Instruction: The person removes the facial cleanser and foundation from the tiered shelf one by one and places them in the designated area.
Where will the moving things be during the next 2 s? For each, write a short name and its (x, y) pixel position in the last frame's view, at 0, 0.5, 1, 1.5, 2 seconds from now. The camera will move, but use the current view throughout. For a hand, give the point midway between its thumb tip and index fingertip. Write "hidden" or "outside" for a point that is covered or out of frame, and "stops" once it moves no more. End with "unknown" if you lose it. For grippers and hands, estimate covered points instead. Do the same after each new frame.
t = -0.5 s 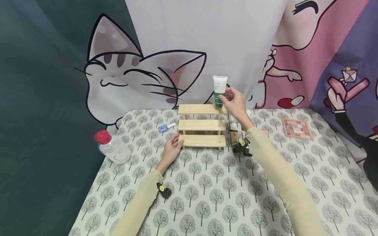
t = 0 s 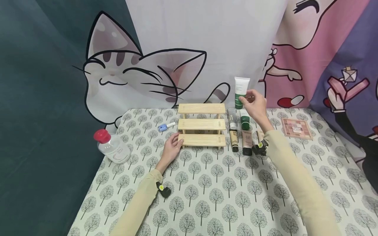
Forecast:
white and green facial cleanser tube: (241, 92) (255, 100) (263, 105) (262, 112) (260, 118)
right hand: (243, 95) (258, 102) (266, 107) (266, 113) (265, 116)

